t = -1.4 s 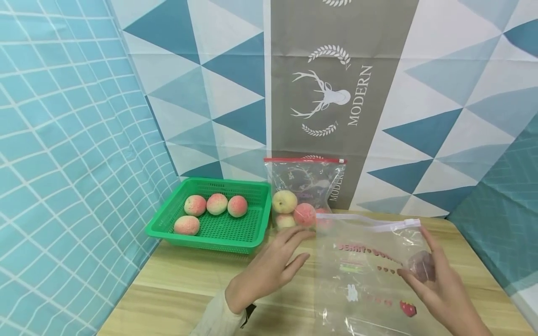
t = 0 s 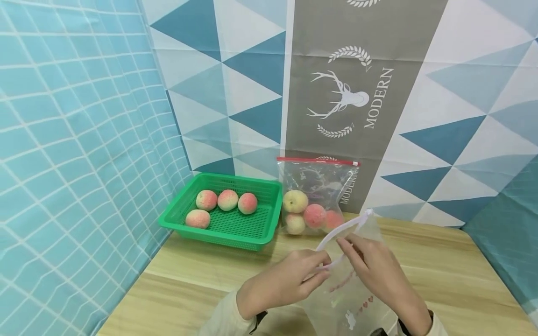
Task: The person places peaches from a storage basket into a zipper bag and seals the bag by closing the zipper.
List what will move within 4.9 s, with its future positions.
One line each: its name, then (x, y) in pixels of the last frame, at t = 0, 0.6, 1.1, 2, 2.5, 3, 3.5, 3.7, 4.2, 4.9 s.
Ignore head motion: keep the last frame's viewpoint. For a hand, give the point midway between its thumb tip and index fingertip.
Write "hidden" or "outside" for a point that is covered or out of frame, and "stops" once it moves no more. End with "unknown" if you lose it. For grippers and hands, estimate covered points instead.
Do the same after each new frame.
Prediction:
pink and yellow peach: (198, 219) (198, 219) (198, 219) (198, 219) (198, 219) (198, 219) (202, 217) (203, 215) (209, 215) (209, 214)
left hand: (326, 275) (320, 284) (314, 281) (234, 238) (214, 225) (202, 220) (196, 210) (196, 213) (202, 214) (204, 210)
right hand: (339, 248) (355, 246) (350, 246) (334, 251) (333, 248) (335, 248) (335, 248) (335, 248) (337, 247) (340, 249)

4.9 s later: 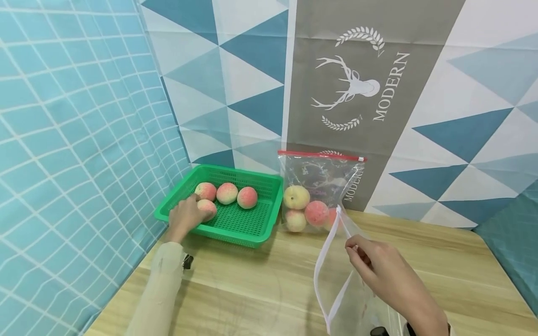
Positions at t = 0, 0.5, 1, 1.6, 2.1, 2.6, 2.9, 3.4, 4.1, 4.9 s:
pink and yellow peach: (205, 210) (206, 205) (203, 193) (214, 186) (230, 188) (252, 193) (269, 197) (295, 206) (322, 233) (322, 259)
left hand: (200, 205) (200, 201) (194, 193) (207, 185) (224, 187) (245, 192) (264, 198) (293, 209) (326, 238) (326, 266)
right hand: (343, 253) (344, 252) (346, 250) (346, 249) (345, 250) (344, 251) (344, 251) (342, 252) (344, 252) (350, 241)

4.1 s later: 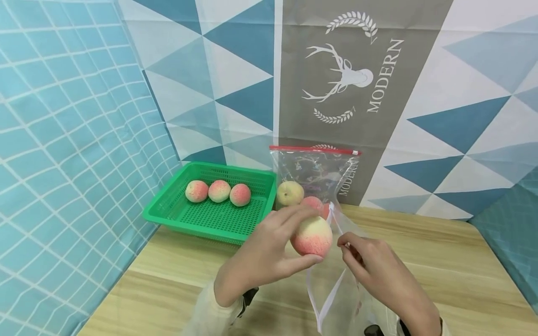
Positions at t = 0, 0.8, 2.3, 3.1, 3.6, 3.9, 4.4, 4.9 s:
pink and yellow peach: (311, 237) (315, 262) (374, 292) stops
left hand: (318, 239) (320, 267) (321, 269) (321, 254) (316, 246) (312, 240) (296, 229) (284, 217)
right hand: (338, 252) (344, 241) (353, 243) (359, 241) stops

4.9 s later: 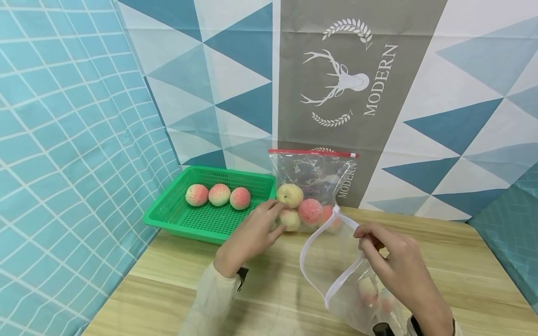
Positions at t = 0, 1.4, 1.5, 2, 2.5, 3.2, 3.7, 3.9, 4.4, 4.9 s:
mostly pink peach: (240, 198) (240, 198) (240, 198) (244, 196) (244, 198) (249, 207) stops
left hand: (284, 218) (252, 200) (251, 202) (244, 197) (245, 202) (244, 209) (249, 207) stops

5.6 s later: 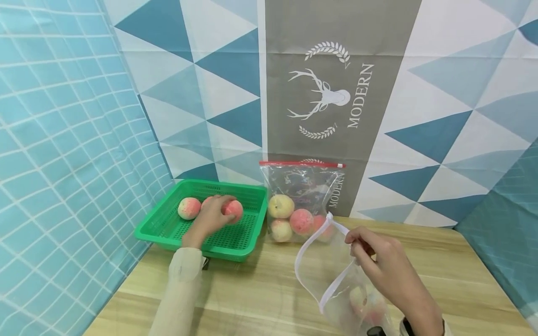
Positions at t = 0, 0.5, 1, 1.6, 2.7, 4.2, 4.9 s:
mostly pink peach: (233, 211) (228, 204) (232, 204) (238, 204) (252, 210) (298, 247) (307, 278)
left hand: (231, 208) (225, 202) (230, 204) (238, 204) (251, 212) (299, 252) (311, 277)

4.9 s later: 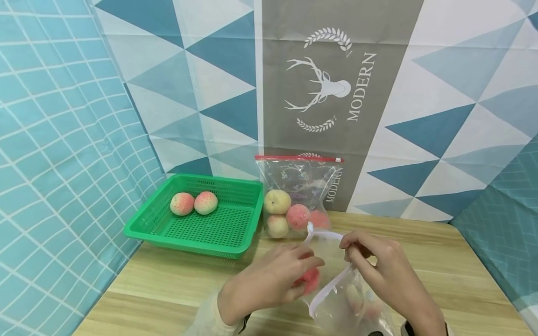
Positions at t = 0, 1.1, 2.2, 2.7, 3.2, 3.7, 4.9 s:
pink and yellow peach: (362, 301) (372, 308) stops
mostly pink peach: (307, 278) (342, 296) (340, 299) stops
left hand: (310, 278) (305, 272) (290, 243) (273, 235) (264, 232) (249, 224) (215, 209)

